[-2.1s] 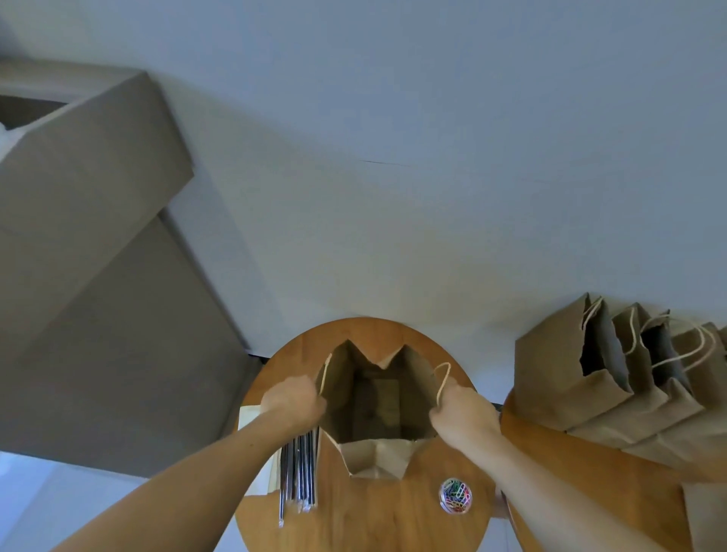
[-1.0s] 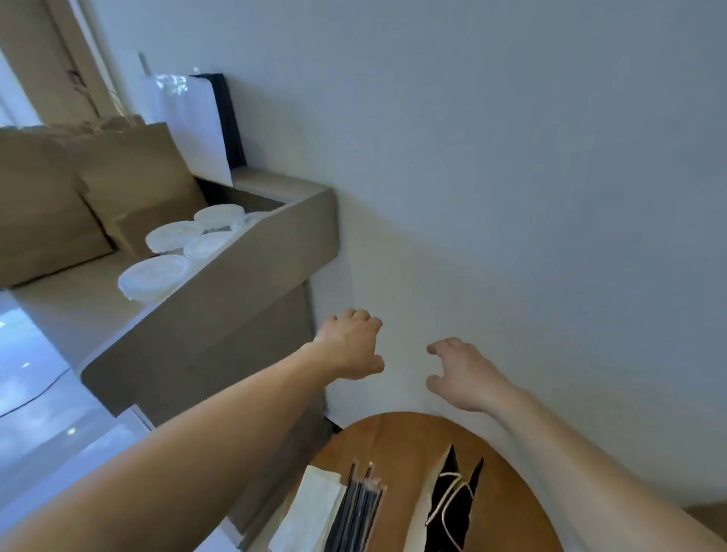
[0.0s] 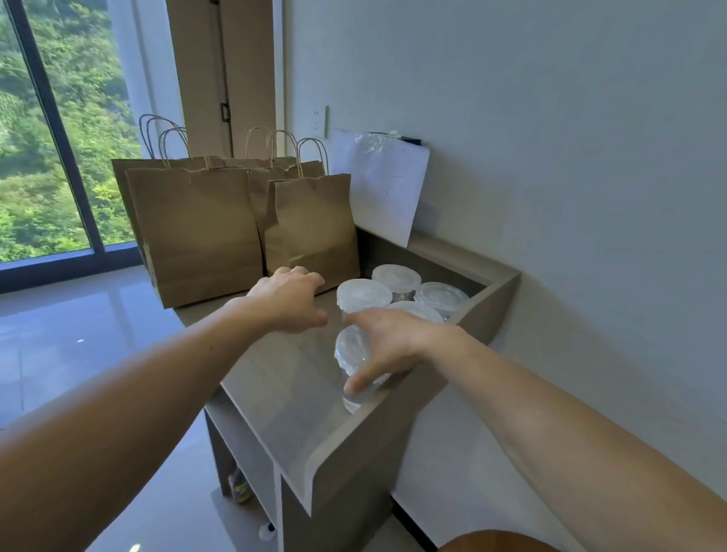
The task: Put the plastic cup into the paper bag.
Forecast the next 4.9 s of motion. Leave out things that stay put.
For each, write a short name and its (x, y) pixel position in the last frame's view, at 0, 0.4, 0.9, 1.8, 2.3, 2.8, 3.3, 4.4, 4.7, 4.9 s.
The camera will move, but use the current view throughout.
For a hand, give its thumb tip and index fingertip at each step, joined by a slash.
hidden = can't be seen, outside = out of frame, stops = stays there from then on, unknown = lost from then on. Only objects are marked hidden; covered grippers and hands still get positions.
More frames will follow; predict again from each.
clear lidded plastic cup: (360, 364) (371, 333) (655, 364) outside outside outside hidden hidden hidden hidden
left hand: (325, 315)/(323, 276) (346, 288)/(345, 251) (544, 327)/(538, 288) outside outside outside outside outside outside outside
right hand: (345, 393)/(344, 322) (370, 346)/(367, 277) (638, 372)/(641, 282) outside outside outside outside outside outside outside

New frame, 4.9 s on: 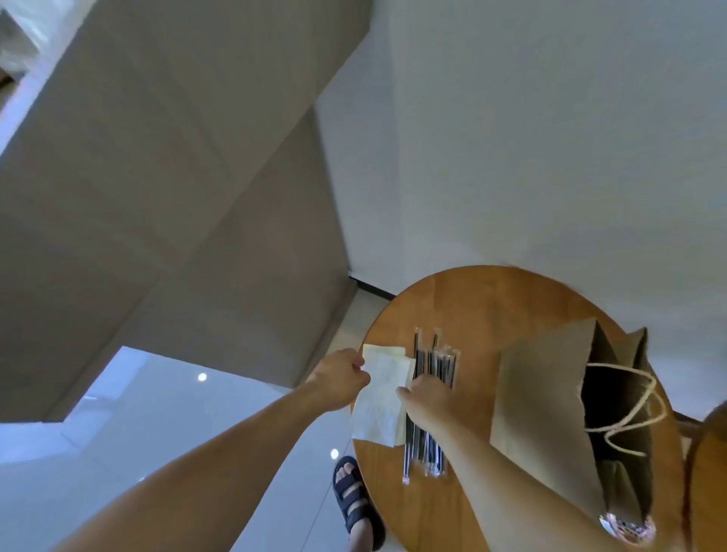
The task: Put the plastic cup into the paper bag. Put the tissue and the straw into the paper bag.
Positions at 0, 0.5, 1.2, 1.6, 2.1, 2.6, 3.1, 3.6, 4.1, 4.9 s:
brown paper bag: (574, 421) (574, 421) (574, 421) (574, 421) (574, 421) (574, 421) (574, 421) (574, 421) (572, 436) (597, 428)
white tissue: (382, 395) (378, 395) (387, 394) (389, 397) (398, 390) (435, 347) (555, 329) outside (658, 313) (568, 427)
wrapped black straw: hidden hidden hidden (442, 412) (448, 408) (439, 356) (534, 324) outside (638, 316) (573, 430)
left hand: (367, 371)/(365, 365) (360, 375)/(361, 363) (394, 377)/(388, 374) (393, 385)/(386, 383) (391, 369)/(392, 373) (419, 335)/(427, 333) (547, 306)/(546, 297) outside (611, 434)/(578, 413) (544, 396)/(545, 411)
right hand: (400, 388)/(414, 404) (403, 372)/(403, 388) (408, 363)/(410, 371) (429, 409)/(444, 415) (443, 400)/(448, 411) (429, 351)/(433, 355) (518, 325)/(538, 293) (708, 290)/outside (643, 304)/(641, 294) (562, 407)/(565, 410)

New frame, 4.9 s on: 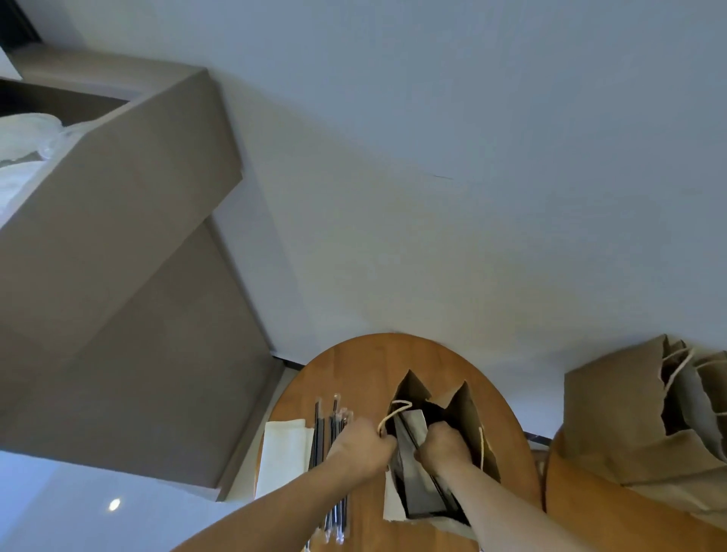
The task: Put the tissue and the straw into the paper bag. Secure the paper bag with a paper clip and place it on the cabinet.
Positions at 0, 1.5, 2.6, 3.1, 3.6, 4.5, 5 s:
brown paper bag: (437, 458) (425, 455) (455, 453) (455, 449) (456, 446) (439, 453) (439, 452)
small paper clip: hidden hidden hidden hidden hidden (466, 427) (452, 409)
left hand: (388, 436)/(388, 448) (435, 459)/(434, 475) (441, 413)/(436, 427) (437, 414)/(437, 427) (438, 411)/(436, 418) (437, 411)/(434, 423) (436, 410)/(431, 422)
right hand: (420, 446)/(419, 448) (442, 439)/(436, 456) (513, 458)/(513, 459) unknown

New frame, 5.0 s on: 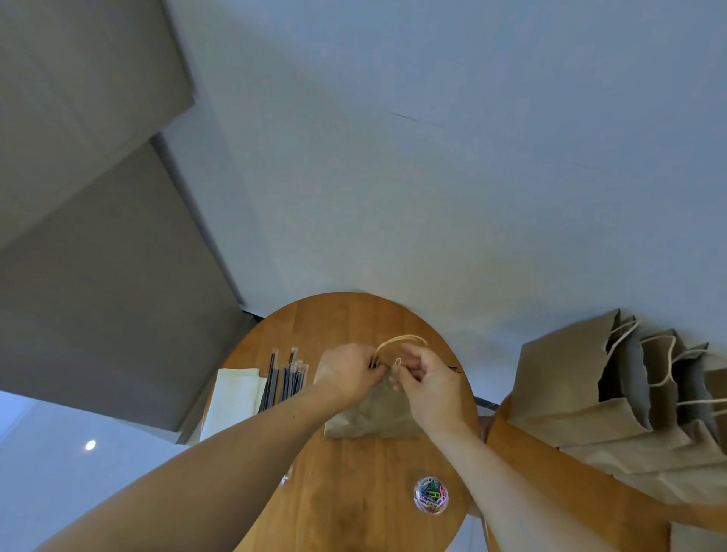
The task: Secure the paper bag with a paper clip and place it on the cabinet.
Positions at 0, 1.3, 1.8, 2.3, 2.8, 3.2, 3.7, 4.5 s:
brown paper bag: (381, 404) (385, 397) (384, 400) (385, 403) (386, 399) (389, 398) (308, 405) hidden
small paper clip: (398, 363) (390, 361) (388, 365) (388, 367) (388, 370) (387, 363) (302, 333) hidden
left hand: (382, 363)/(375, 374) (381, 359)/(375, 370) (383, 360)/(373, 376) (383, 361)/(381, 377) (340, 388)/(342, 347) (330, 372)/(330, 385) (215, 376)/(226, 375) unknown
right hand: (396, 368)/(395, 353) (392, 357)/(390, 353) (386, 364)/(390, 360) (387, 365)/(390, 358) (435, 383)/(448, 340) (440, 370)/(438, 371) (386, 333)/(387, 338) unknown

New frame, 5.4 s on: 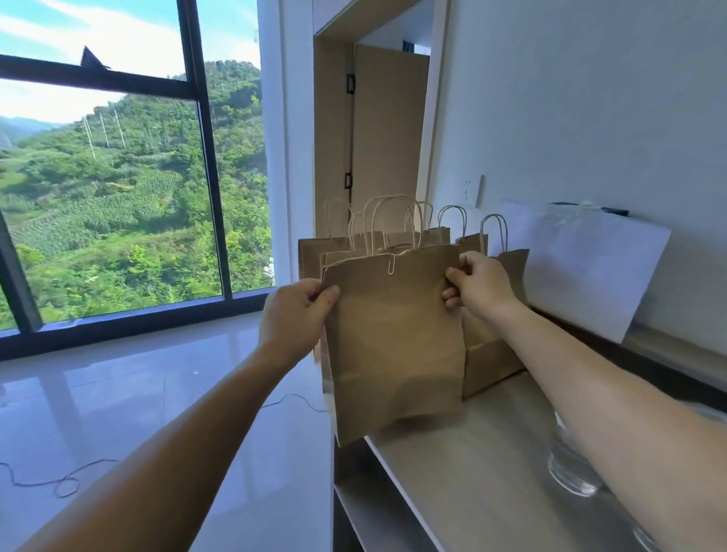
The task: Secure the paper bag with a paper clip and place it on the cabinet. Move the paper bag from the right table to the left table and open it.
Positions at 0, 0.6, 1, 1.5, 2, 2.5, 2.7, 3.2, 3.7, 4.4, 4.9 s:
small paper clip: (392, 264) (405, 269) stops
left hand: (332, 285)/(330, 307) (359, 286)/(350, 306) (361, 293)/(356, 312) (437, 341)/(428, 297) (630, 463)/(597, 402) outside unknown
right hand: (451, 270)/(451, 271) (462, 257)/(448, 258) (459, 259)/(457, 256) (475, 356)/(488, 325) (650, 481)/(655, 425) outside unknown

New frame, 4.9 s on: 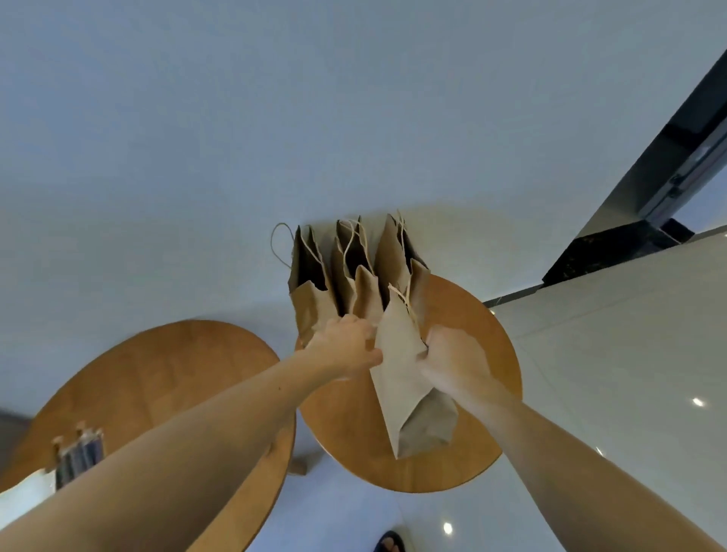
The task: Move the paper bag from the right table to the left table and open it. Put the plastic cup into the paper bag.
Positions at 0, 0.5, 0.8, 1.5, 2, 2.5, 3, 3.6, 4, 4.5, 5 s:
brown paper bag: (409, 378) (171, 412) (94, 416) (79, 410) (51, 422) (8, 433) (8, 433) hidden hidden hidden hidden
left hand: (381, 349)/(371, 337) (136, 396)/(129, 381) (76, 419)/(68, 407) (97, 418)/(82, 433) (58, 435)/(46, 461) (23, 436)/(30, 410) outside unknown
right hand: (425, 351)/(433, 355) (200, 376)/(196, 383) (133, 388)/(134, 391) (114, 408)/(130, 389) (131, 406)/(145, 395) (120, 378)/(130, 341) outside outside outside unknown

